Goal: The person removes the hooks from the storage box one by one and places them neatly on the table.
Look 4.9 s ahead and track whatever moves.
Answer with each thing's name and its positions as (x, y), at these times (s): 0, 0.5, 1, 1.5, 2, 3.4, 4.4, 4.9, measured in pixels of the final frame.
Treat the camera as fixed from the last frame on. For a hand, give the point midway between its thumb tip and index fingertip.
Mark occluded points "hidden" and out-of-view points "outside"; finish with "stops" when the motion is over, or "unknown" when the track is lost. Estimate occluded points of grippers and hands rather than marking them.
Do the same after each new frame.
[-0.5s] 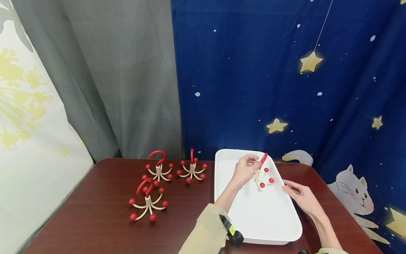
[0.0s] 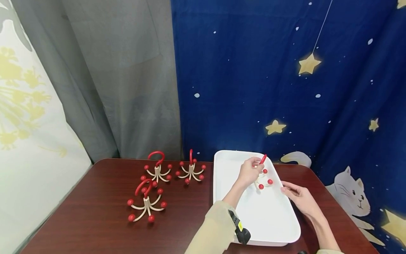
cream multi-prong hook with red top and red ball tips: (259, 175) (261, 180) (259, 176) (255, 172) (246, 170) (204, 177) (190, 190) (188, 198)
left hand: (260, 163) (263, 166) (261, 163) (257, 159) (247, 159) (201, 166) (186, 180) (184, 188)

